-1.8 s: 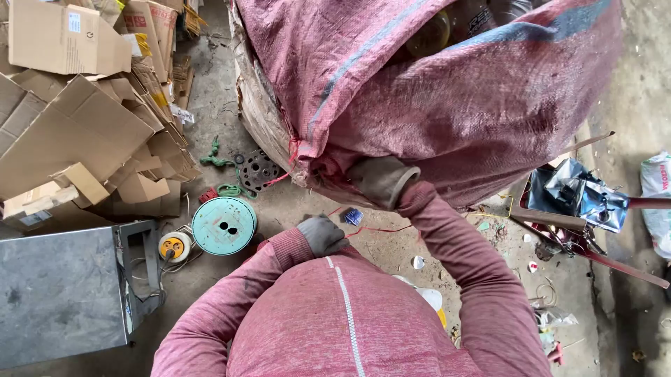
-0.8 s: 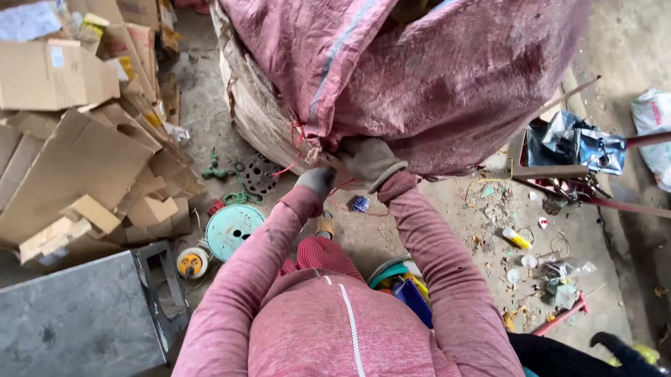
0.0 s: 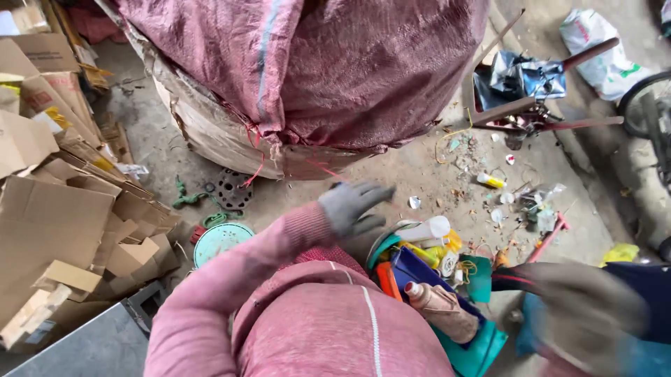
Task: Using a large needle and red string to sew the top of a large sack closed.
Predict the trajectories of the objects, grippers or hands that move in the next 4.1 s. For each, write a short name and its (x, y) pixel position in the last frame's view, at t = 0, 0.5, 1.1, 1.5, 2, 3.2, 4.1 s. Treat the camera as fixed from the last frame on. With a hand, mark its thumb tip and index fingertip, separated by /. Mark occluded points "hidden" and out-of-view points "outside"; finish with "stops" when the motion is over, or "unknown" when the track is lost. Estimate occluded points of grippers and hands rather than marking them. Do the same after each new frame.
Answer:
large metal needle: hidden hidden (345, 127) hidden hidden (284, 165) (253, 263)
red string: (333, 174) (388, 171) (343, 157) (343, 157) (335, 162) (315, 170) (298, 184)
large pink woven sack: (304, 71) (304, 71) (333, 40) (336, 25) (329, 29) (345, 42) (345, 42)
left hand: (382, 220)/(393, 188) (341, 200)/(333, 201) (318, 150)/(313, 153) (308, 159)/(306, 161) (307, 156)/(308, 164) (267, 204)/(270, 192) (244, 275)/(250, 287)
right hand: (510, 314)/(491, 272) (512, 194)/(515, 165) (366, 124)/(379, 125) (348, 130)/(340, 131) (309, 141)/(318, 131) (314, 147)/(319, 126) (296, 254)/(281, 244)

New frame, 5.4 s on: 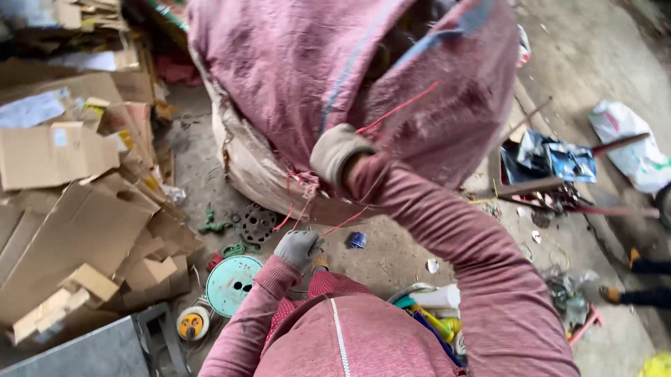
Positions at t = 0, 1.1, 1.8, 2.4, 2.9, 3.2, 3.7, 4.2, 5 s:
large metal needle: (302, 214) (301, 212) (278, 262) (262, 297) (322, 256) (364, 228) (446, 172) (439, 174) (429, 177)
red string: (362, 209) (359, 217) (370, 123) (310, 215) (421, 244) (470, 253) (434, 185) (430, 189) (418, 196)
large pink woven sack: (351, 96) (351, 84) (349, 86) (399, 98) (399, 98) (399, 98) (456, 85) (469, 80) (423, 80)
left hand: (319, 244)/(312, 246) (324, 244)/(314, 247) (304, 196)/(296, 193) (253, 324)/(249, 332) (366, 297)/(376, 274) (388, 216)/(382, 217) (396, 173)/(382, 182) (393, 181)/(385, 178) (394, 184)/(387, 180)
right hand: (327, 160)/(331, 158) (318, 171)/(317, 169) (290, 172)/(306, 175) (311, 290)/(292, 271) outside/(443, 314) (615, 337)/(602, 311) (469, 186)/(465, 177) (442, 165)/(446, 167) (434, 181)/(435, 185)

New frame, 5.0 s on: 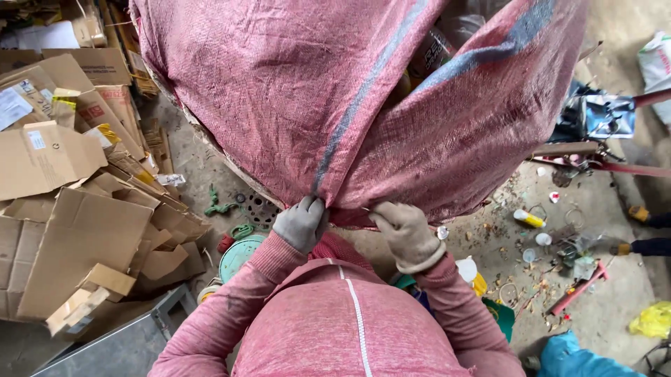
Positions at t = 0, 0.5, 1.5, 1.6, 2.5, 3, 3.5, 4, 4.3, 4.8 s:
large metal needle: (366, 209) (302, 187) hidden hidden (422, 183) (379, 156) (338, 130) (335, 128) hidden hidden
red string: (342, 239) (331, 246) (434, 243) (427, 233) (399, 192) (348, 216) (337, 218) (321, 195) (360, 147) (442, 167)
large pink woven sack: (356, 99) (357, 85) (572, 115) (572, 115) (421, 78) (385, 71) (353, 51) (355, 56) (399, 13) (380, 40)
left hand: (327, 213)/(319, 207) (328, 216)/(320, 212) (427, 244)/(397, 243) (550, 276)/(507, 272) (365, 155)/(346, 151) (364, 166)/(357, 164) (359, 174)/(353, 166) (323, 114)/(329, 115) (337, 67)/(320, 57) (392, 117)/(390, 78)
right hand: (370, 215)/(372, 219) (331, 210)/(331, 210) (402, 226)/(397, 191) (438, 251)/(422, 233) (450, 200)/(443, 195) (393, 147)/(394, 154) (384, 159)/(384, 165) (366, 150)/(361, 154) (384, 88)/(396, 36) (538, 183)/(529, 166)

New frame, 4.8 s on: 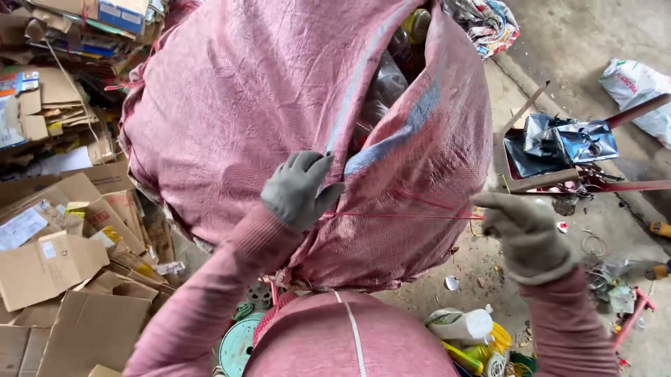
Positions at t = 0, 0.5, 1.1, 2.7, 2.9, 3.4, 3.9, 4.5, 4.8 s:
large metal needle: hidden hidden (364, 160) hidden hidden hidden hidden (316, 116) (340, 66)
red string: (404, 215) (359, 207) (366, 194) hidden (324, 232) (313, 227) (339, 208) (369, 186) (369, 186)
large pink woven sack: (309, 136) (312, 134) (293, 126) (298, 133) (309, 125) (307, 126) (377, 94) (361, 109) (387, 133)
left hand: (339, 189)/(329, 159) (326, 170)/(313, 178) (328, 176)/(319, 180) (327, 183)/(324, 181) (285, 147)/(285, 148) (290, 149)/(275, 131) (326, 155)/(315, 150) (293, 93)/(291, 116) (343, 30)/(319, 45)
right hand: (491, 213)/(478, 200) (398, 183)/(399, 182) (388, 175)/(385, 169) (348, 164)/(337, 160) (354, 169)/(343, 165) (350, 165)/(347, 162) (342, 151)/(334, 143) (394, 141)/(380, 123) (363, 112)/(361, 83)

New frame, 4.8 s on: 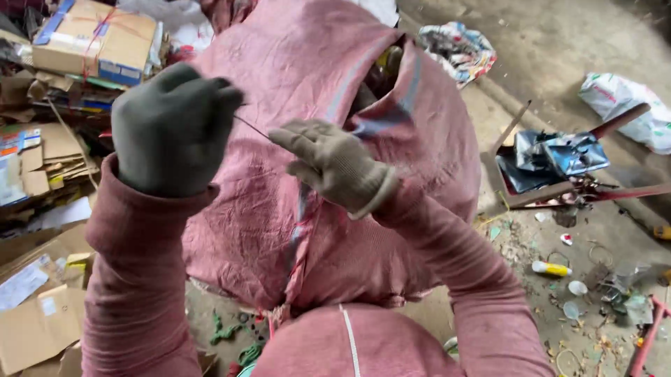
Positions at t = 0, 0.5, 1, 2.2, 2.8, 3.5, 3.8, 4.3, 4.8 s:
large metal needle: (252, 128) (338, 159) (436, 105) hidden (346, 194) (345, 180) (345, 174) hidden hidden
red string: (302, 223) (346, 197) (351, 191) (355, 214) (335, 231) (349, 223) (355, 220) (348, 207) (339, 221)
large pink woven sack: (315, 162) (315, 162) (315, 162) (315, 162) (275, 185) (254, 185) (260, 180) (263, 175) (271, 176)
left hand: (246, 101)/(231, 114) (302, 174)/(276, 139) (327, 212)/(313, 170) (347, 171)/(355, 151) (295, 145)/(290, 146) (324, 178)/(318, 181) (315, 185)/(316, 181) (322, 185)/(319, 176) (322, 182)/(319, 184)
right hand: (295, 157)/(289, 133) (373, 191)/(368, 196) (414, 147)/(414, 144) (357, 180)/(353, 169) (363, 214)/(364, 211) (321, 154)/(314, 150) (347, 196)/(346, 179) (344, 173)/(335, 171) (354, 172)/(349, 173)

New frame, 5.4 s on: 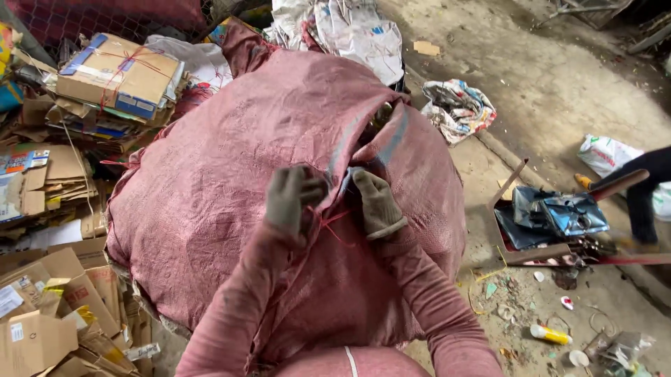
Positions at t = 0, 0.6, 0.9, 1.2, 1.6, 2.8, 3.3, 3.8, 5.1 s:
large metal needle: hidden hidden (283, 102) (398, 197) (369, 184) (346, 182) (339, 191) (339, 164) hidden
red string: (329, 223) (301, 186) (321, 180) (391, 222) (358, 222) (330, 223) (336, 266) (316, 224) (304, 194)
large pink woven sack: (288, 199) (280, 199) (280, 199) (276, 196) (268, 193) (256, 182) (254, 180) (258, 173) (291, 163)
left hand: (305, 175)/(308, 173) (219, 79)/(220, 98) (269, 98)/(260, 92) (329, 231)/(330, 199) (330, 188)/(311, 177) (324, 147)/(316, 147) (330, 146)/(325, 138) (328, 150)/(323, 150) (314, 90)/(302, 69)
right hand: (356, 171)/(345, 181) (315, 127)/(315, 103) (316, 130)/(305, 130) (430, 219)/(418, 218) (396, 213)/(384, 208) (352, 210)/(344, 206) (345, 225)/(338, 222) (347, 190)/(342, 184) (381, 123)/(372, 123)

